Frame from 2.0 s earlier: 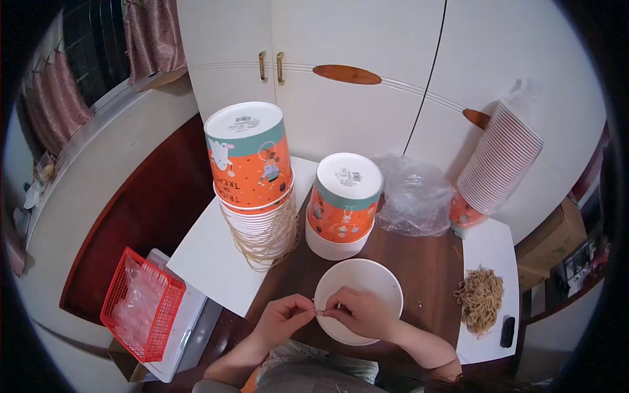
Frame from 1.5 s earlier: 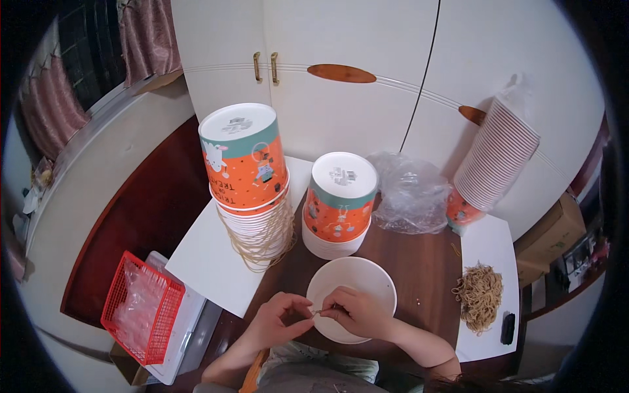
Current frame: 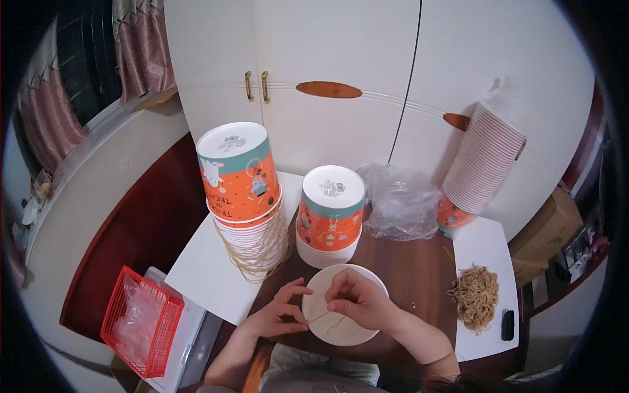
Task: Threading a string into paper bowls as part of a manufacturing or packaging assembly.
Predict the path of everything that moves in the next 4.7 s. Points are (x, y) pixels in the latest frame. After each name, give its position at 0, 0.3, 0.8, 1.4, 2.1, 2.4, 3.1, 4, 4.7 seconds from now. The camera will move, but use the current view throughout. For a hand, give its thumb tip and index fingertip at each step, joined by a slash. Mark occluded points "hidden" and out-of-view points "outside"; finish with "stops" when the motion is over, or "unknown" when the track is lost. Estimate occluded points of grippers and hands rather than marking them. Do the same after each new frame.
orange printed paper bowl: (345, 305) (341, 306) (386, 314) (395, 309) (395, 309) (395, 309) (389, 315) stops
tan twine string: (325, 314) (347, 321) (407, 278) (414, 290) (375, 300) (373, 292) (363, 306) (354, 307) (352, 310)
left hand: (306, 330)/(305, 325) (307, 335)/(307, 330) (358, 373)/(373, 358) (363, 300)/(364, 296) (361, 308)/(364, 304) (367, 301)/(370, 288) (353, 324)/(351, 293) (346, 323)/(346, 307) (338, 310)/(339, 305)
right hand: (327, 307)/(331, 293) (355, 314)/(363, 299) (409, 261)/(410, 258) (470, 281)/(455, 283) (374, 309)/(373, 297) (381, 298)/(382, 295) (369, 306)/(367, 300) (358, 308)/(356, 305) (355, 314)/(353, 310)

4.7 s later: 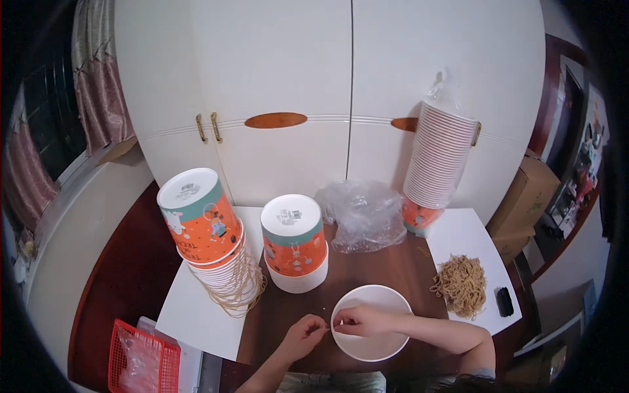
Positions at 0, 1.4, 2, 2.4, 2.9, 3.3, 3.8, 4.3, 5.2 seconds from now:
tan twine string: (335, 326) (340, 309) (330, 326) (330, 329) stops
right hand: (338, 329)/(336, 325) (347, 325)/(347, 319) (331, 332)/(334, 316) (335, 328)/(337, 315) (335, 331)/(338, 317) (334, 330)/(339, 316) (336, 329)/(339, 318) (334, 338)/(333, 330) (338, 336)/(337, 330)

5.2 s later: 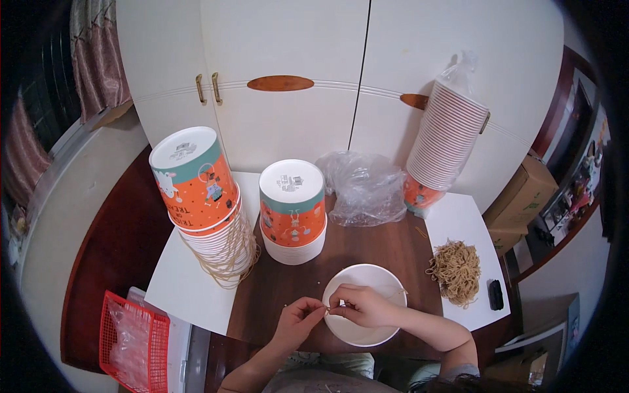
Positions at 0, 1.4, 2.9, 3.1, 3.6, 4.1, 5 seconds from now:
orange printed paper bowl: (365, 305) (355, 306) (141, 147) (155, 115) (181, 171) (187, 179) (260, 186)
tan twine string: (329, 309) (321, 315) hidden (207, 205) hidden hidden hidden
left hand: (324, 310)/(324, 306) (317, 318)/(315, 313) (145, 186)/(136, 183) (139, 152)/(135, 148) (148, 187)/(147, 170) (177, 178)/(171, 166) (289, 215)/(290, 198)
right hand: (334, 313)/(334, 307) (325, 315)/(324, 309) (232, 331)/(220, 321) (183, 269)/(178, 261) (198, 287)/(195, 280) (327, 384)/(316, 391) (377, 352)/(365, 348)

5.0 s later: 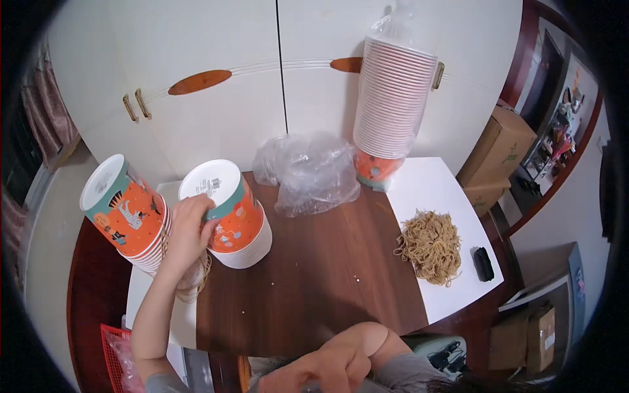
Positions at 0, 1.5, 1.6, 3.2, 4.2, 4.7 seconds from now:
orange printed paper bowl: (222, 206) (173, 155) (167, 147) (296, 285) (286, 293) (286, 293)
tan twine string: hidden hidden hidden hidden (278, 292) (319, 271)
left hand: (215, 223)/(210, 205) (127, 171)/(129, 161) (112, 170)/(115, 160) (258, 306)/(262, 300) (282, 301)/(276, 279) (253, 300)/(255, 295)
right hand: (293, 381)/(272, 379) outside/(286, 391) outside/(291, 391) (406, 251)/(405, 246) (284, 290)/(279, 284) (366, 250)/(366, 251)

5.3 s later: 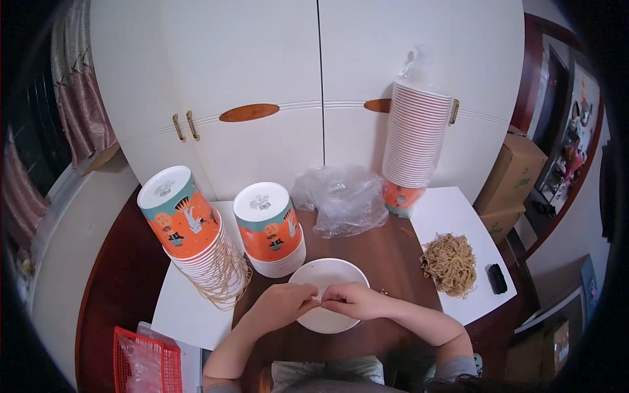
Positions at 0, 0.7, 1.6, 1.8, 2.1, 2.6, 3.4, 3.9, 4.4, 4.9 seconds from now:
orange printed paper bowl: (328, 296) (349, 313) stops
tan twine string: (319, 300) (321, 290) (359, 279) (359, 279) (359, 280) (358, 280) (356, 281) (310, 310) (314, 304) (317, 295)
left hand: (315, 305)/(313, 294) (314, 314)/(302, 288) (323, 327)/(311, 303) (324, 327)/(313, 304) (309, 317)/(311, 304) (309, 314)/(311, 308) (309, 316)/(311, 309) (293, 312)/(294, 311) (286, 294)/(290, 290) (315, 300)/(317, 296)
right hand: (325, 305)/(320, 299) (327, 291)/(325, 289) (323, 309)/(320, 304) (323, 308)/(321, 305) (321, 308)/(320, 306) (321, 313)/(322, 310) (320, 315)/(319, 313) (322, 319)/(320, 310) (326, 299)/(319, 293) (329, 290)/(322, 289)

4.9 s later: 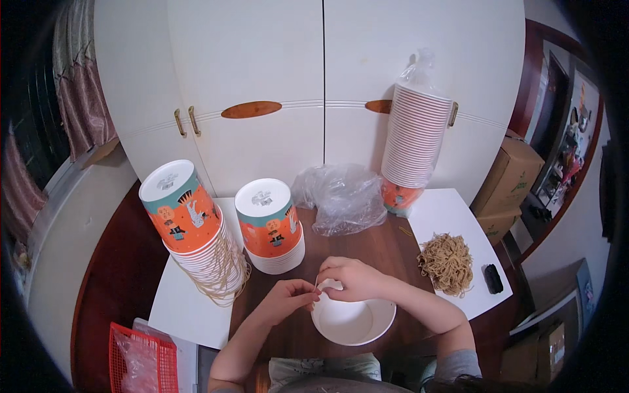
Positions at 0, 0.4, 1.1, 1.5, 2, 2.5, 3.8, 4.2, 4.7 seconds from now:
tan twine string: (318, 291) (315, 288) (307, 314) (309, 312) (307, 314) (307, 314) (318, 302) (312, 311) (312, 308)
left hand: (316, 296)/(318, 292) (310, 293)/(312, 291) (310, 307)/(298, 296) (306, 305)/(295, 294) (304, 305)/(294, 295) (303, 307)/(293, 296) (306, 311)/(301, 298) (304, 309)/(295, 293) (308, 318)/(305, 312)
right hand: (330, 286)/(323, 285) (327, 296)/(328, 291) (315, 312)/(306, 292) (312, 310)/(312, 299) (313, 314)/(317, 308) (315, 309)/(311, 296) (322, 312)/(318, 297) (310, 309)/(309, 305) (310, 304)/(312, 300)

